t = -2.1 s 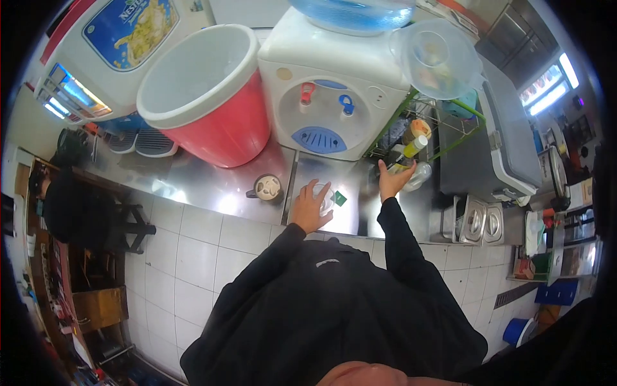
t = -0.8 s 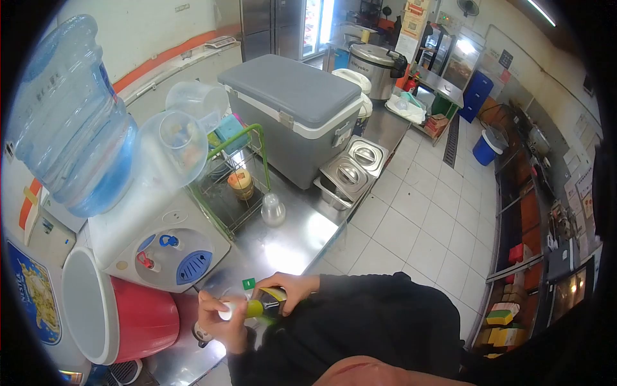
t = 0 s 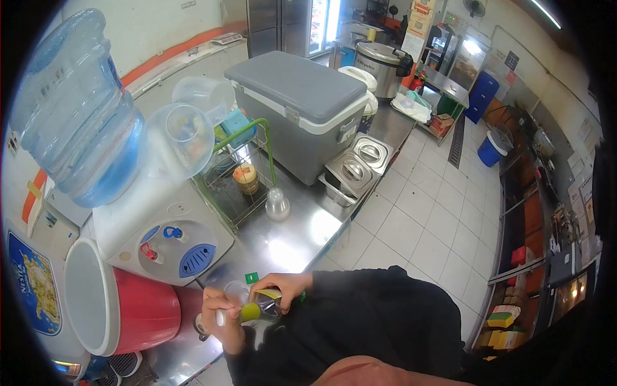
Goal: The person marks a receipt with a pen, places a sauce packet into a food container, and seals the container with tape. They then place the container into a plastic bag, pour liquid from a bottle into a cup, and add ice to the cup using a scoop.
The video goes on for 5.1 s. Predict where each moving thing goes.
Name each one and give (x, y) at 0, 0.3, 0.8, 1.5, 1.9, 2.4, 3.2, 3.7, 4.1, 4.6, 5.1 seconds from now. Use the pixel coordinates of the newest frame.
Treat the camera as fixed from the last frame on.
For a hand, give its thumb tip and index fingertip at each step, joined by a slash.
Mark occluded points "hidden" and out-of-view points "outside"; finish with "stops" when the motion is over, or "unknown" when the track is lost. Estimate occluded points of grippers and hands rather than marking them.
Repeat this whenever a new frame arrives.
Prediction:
green syrup bottle: (267, 305) (265, 305) (267, 294) (282, 293) (283, 292) (284, 291) (281, 293) stops
white bottle cap: (221, 317) (220, 314) (191, 313) (188, 370) (188, 367) stops
left hand: (236, 309)/(226, 305) (199, 304)/(223, 308) (167, 304)/(186, 307) (168, 368)/(183, 368) (168, 366)/(183, 366) stops
right hand: (287, 313)/(255, 305) (285, 312)/(253, 303) (278, 309)/(252, 291) (281, 302)/(272, 291) (282, 302)/(273, 292) (281, 301)/(273, 291) (279, 302)/(271, 293) (276, 302)/(269, 294) stops

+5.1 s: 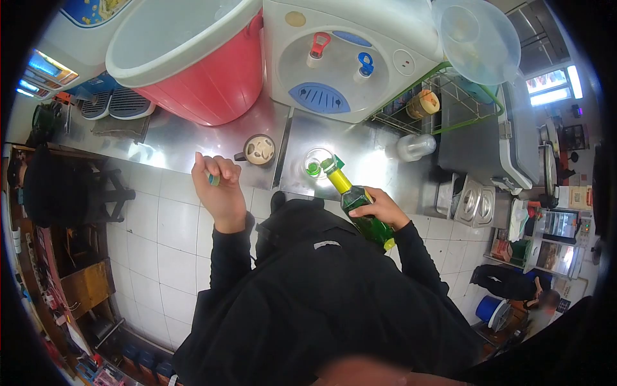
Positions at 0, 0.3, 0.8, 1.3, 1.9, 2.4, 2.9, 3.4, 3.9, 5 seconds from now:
green syrup bottle: (363, 210) (363, 210) (363, 209) (364, 211) (355, 195) (345, 199) (353, 223) (411, 279) (436, 310) (431, 283)
white bottle cap: (214, 178) (213, 178) (213, 175) (214, 173) (233, 163) (319, 165) (404, 247) (445, 291) (465, 313) (470, 283)
right hand: (353, 213)/(350, 197) (353, 212)/(350, 195) (353, 211)/(351, 193) (355, 213)/(352, 195) (356, 215)/(356, 188) (355, 229)/(357, 195) (358, 257)/(368, 226) (409, 306)/(424, 283) (432, 329)/(443, 315) (433, 306)/(446, 286)

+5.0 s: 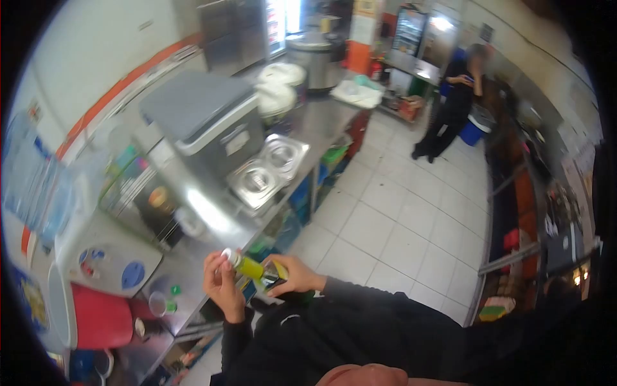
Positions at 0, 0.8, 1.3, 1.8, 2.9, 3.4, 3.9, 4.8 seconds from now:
green syrup bottle: (267, 276) (183, 287) (179, 272) (177, 241) (165, 234) stops
white bottle cap: (228, 255) (111, 269) (114, 234) (156, 235) (146, 216) stops
clear plastic cup: (161, 304) (161, 304) (161, 304) (161, 304) (170, 333) outside outside (102, 369)
metal ice scoop: hidden hidden hidden hidden hidden hidden (67, 330) (91, 330)
left hand: (223, 264)/(224, 254) (122, 275)/(128, 275) (124, 230)/(134, 234) (113, 280)/(111, 279) (166, 323)/(149, 344) outside outside (97, 367)/(81, 361)
right hand: (270, 294)/(265, 266) (172, 292)/(153, 285) (170, 263)/(150, 261) (165, 242)/(159, 225) (148, 233)/(144, 213) (73, 299)/(68, 289) (64, 317)/(66, 316) (86, 319)/(85, 315)

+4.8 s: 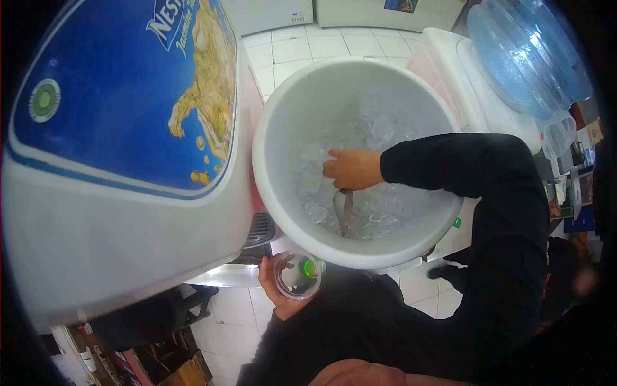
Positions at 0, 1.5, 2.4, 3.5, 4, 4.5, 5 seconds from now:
clear plastic cup: (297, 275) (317, 291) (336, 301) (343, 327) (393, 206) (381, 203) (364, 191)
metal ice scoop: (344, 207) (325, 178) (324, 179) (342, 164) (464, 131) (390, 116) (344, 112)
left hand: (322, 286)/(261, 260) (320, 289)/(265, 255) (337, 305)/(271, 260) (339, 332)/(230, 274) (376, 212)/(341, 133) (373, 200)/(336, 124) (350, 185)/(299, 125)
right hand: (349, 184)/(350, 177) (334, 167)/(349, 173) (334, 167)/(346, 171) (360, 152)/(373, 160) (461, 121)/(458, 135) (412, 146)/(408, 125) (346, 94)/(342, 81)

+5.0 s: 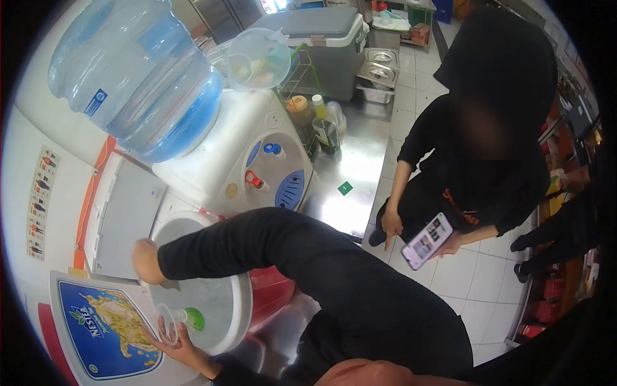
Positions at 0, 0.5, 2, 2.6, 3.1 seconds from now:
clear plastic cup: (177, 323) (176, 324) outside outside (161, 359)
metal ice scoop: (168, 283) (196, 293) (205, 335) (220, 317) (161, 291)
left hand: (177, 324)/(142, 326) (173, 324)/(144, 327) outside outside (183, 356)/(130, 357)
right hand: (161, 273)/(155, 268) (188, 286)/(179, 279) (201, 323)/(201, 320) (206, 305)/(208, 296) (149, 276)/(152, 262)

